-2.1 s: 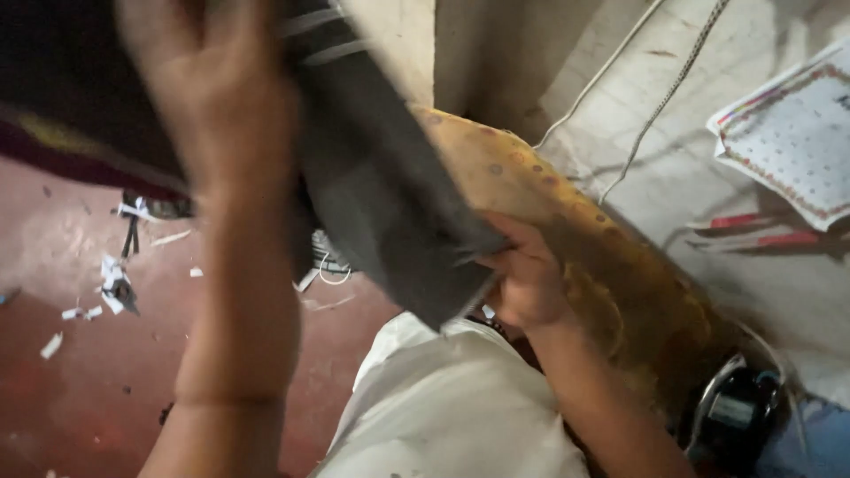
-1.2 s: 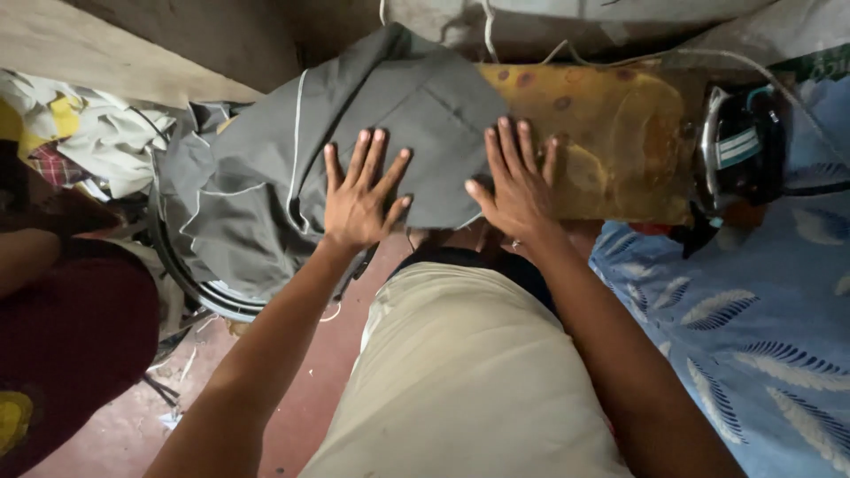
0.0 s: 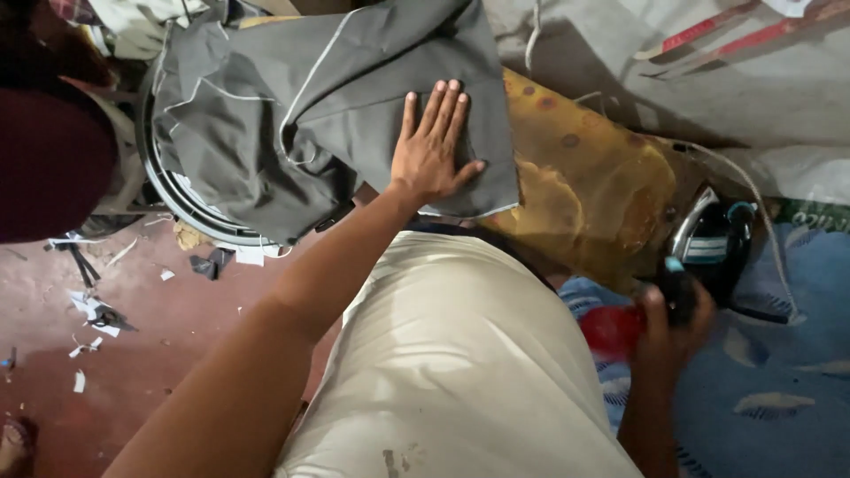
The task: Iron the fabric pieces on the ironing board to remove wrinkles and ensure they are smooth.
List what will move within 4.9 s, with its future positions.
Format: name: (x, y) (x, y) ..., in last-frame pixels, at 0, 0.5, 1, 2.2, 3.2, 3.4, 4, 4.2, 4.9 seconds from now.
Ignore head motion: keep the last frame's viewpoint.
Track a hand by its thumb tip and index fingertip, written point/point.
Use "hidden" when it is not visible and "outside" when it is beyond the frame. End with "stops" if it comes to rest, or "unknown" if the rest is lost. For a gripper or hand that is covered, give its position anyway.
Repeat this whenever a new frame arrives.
red spray bottle with black nozzle: (637, 319) (520, 233) (558, 265) (639, 297) stops
black and silver iron with teal dial: (711, 246) (711, 246) (711, 246) (710, 252) (500, 156) (493, 154) (488, 149) (488, 157) (512, 196)
left hand: (484, 159)/(465, 95) (382, 193)/(364, 150) (430, 195)/(434, 158) (410, 163)/(408, 139) (439, 125)/(443, 81) (436, 124)/(443, 80) (452, 118)/(455, 65) (444, 130)/(455, 76) (465, 137)/(465, 91)
right hand: (652, 294)/(676, 282) (483, 186)/(503, 199) (533, 219)/(546, 222) (723, 226)/(730, 241) (476, 140)/(509, 132) (475, 136)/(509, 130) (472, 128)/(504, 125) (478, 146)/(509, 139) (496, 195)/(521, 184)

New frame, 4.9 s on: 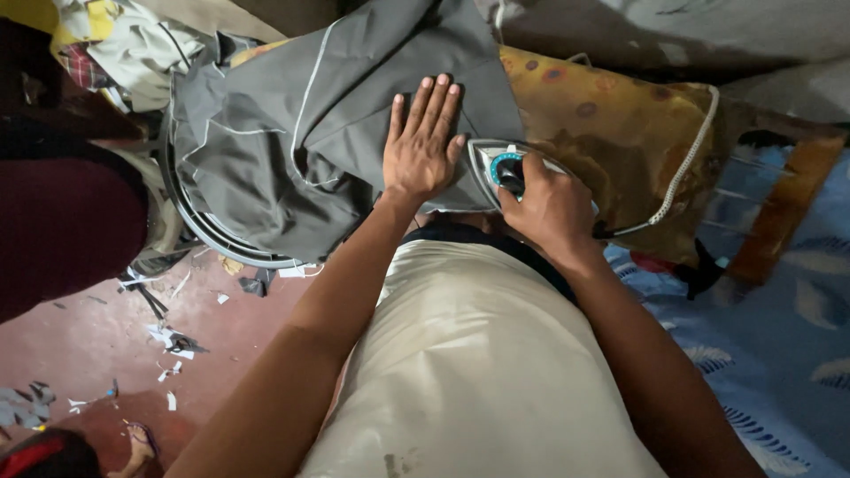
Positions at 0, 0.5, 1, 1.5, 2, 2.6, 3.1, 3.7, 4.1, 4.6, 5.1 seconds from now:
black and silver iron with teal dial: (525, 183) (519, 154) (535, 192) (532, 211) (472, 136) (498, 152) (525, 186) (445, 181) (486, 180) (545, 194) (586, 200)
left hand: (464, 134)/(455, 88) (465, 135)/(455, 87) (462, 140)/(452, 90) (457, 142)/(442, 85) (381, 184)/(354, 145) (444, 130)/(450, 83) (446, 125)/(461, 88) (378, 243)/(367, 216) (401, 216)/(387, 185) (443, 166)/(441, 130) (476, 166)/(467, 111)
right hand: (505, 190)/(530, 173) (504, 141)/(539, 137) (520, 179)/(556, 166) (517, 206)/(548, 192) (466, 119)/(495, 111) (488, 134)/(518, 119) (516, 174)/(548, 163) (446, 172)/(464, 153) (472, 162)/(496, 142) (528, 177)/(556, 162) (588, 175)/(621, 167)

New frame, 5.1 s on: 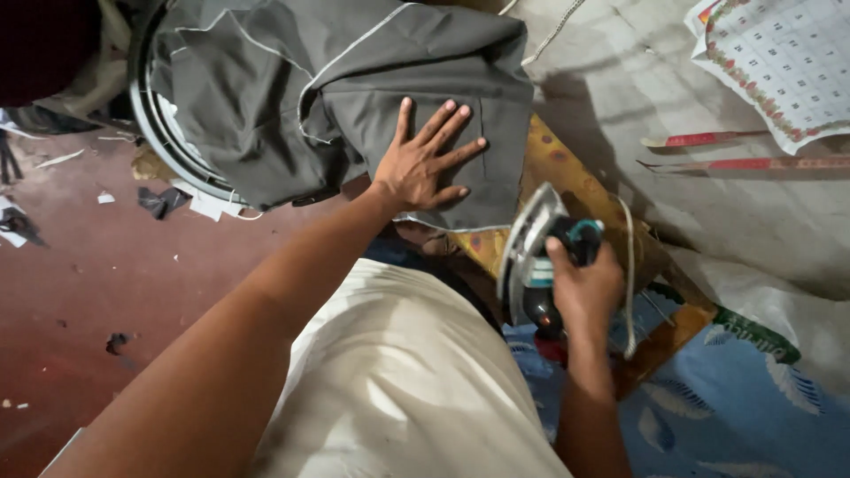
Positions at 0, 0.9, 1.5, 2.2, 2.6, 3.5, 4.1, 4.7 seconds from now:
black and silver iron with teal dial: (547, 263) (507, 164) (469, 197) (473, 174) (481, 242) (479, 146) (452, 129) (480, 206)
left hand: (471, 190)/(488, 141) (383, 218)/(381, 174) (402, 164)/(405, 123) (398, 136)/(401, 104) (444, 169)/(458, 122) (417, 136)/(408, 79) (418, 77)/(422, 32) (438, 98)/(437, 45)
right hand: (554, 245)/(579, 252) (485, 165)/(503, 150) (453, 218)/(452, 185) (457, 185)/(474, 169) (464, 256)/(472, 232) (467, 133)/(491, 140) (440, 113)/(469, 112) (468, 199)/(494, 196)

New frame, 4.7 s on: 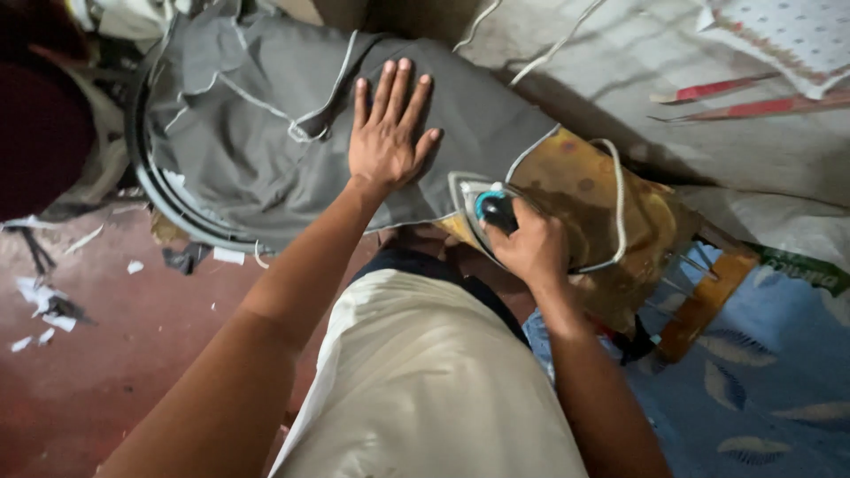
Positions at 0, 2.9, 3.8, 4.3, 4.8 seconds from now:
gray fabric piece with pocket and white edging: (332, 133) (366, 285) (538, 189) (207, 78) (130, 173)
gray fabric piece with center seam: hidden (170, 291) (214, 135) outside outside
left hand: (439, 130)/(426, 78) (369, 390)/(360, 368) (215, 198)/(220, 199) outside outside
right hand: (489, 219)/(513, 210) (648, 287)/(672, 220) (628, 166)/(582, 187) (212, 13)/outside (163, 175)/(173, 68)

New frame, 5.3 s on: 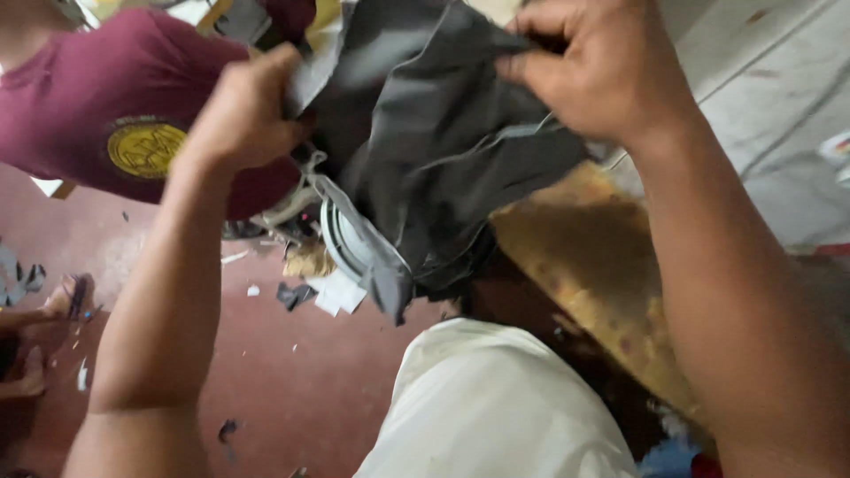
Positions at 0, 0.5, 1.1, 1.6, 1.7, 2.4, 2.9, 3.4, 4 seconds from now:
gray fabric piece with center seam: (425, 146) (423, 148) (508, 218) stops
red spray bottle with black nozzle: hidden hidden hidden hidden outside outside (722, 440) (693, 376) (708, 448)
left hand: (310, 128)/(317, 84) (282, 131)/(311, 77) (618, 304)/(643, 277) (628, 308)/(643, 270) (636, 308)/(652, 265) (671, 332)/(695, 282) (653, 338)/(672, 281) (484, 307)/(490, 288) (575, 296)/(578, 291)
right hand: (500, 69)/(508, 67) outside (668, 357)/(683, 317) (708, 464)/(745, 464) outside outside (687, 377)/(699, 397) (658, 306)/(670, 330) (699, 387)/(708, 401)

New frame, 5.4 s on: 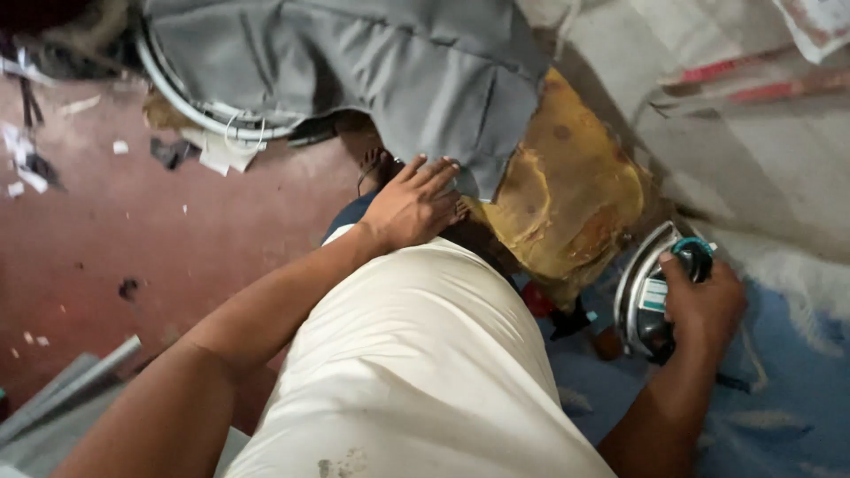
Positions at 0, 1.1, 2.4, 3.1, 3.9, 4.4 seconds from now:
black and silver iron with teal dial: (664, 292) (497, 154) (496, 130) (489, 157) (471, 123) (495, 141)
left hand: (457, 217)/(458, 195) (481, 74)/(511, 48) (483, 65)/(511, 42) (498, 60)/(512, 42) (413, 60)/(420, 14) (420, 50)/(430, 6)
right hand: (665, 256)/(683, 268) (479, 154)/(509, 155) (488, 122)/(518, 140) (481, 154)/(508, 161) (458, 126)/(484, 126) (484, 141)/(516, 139)

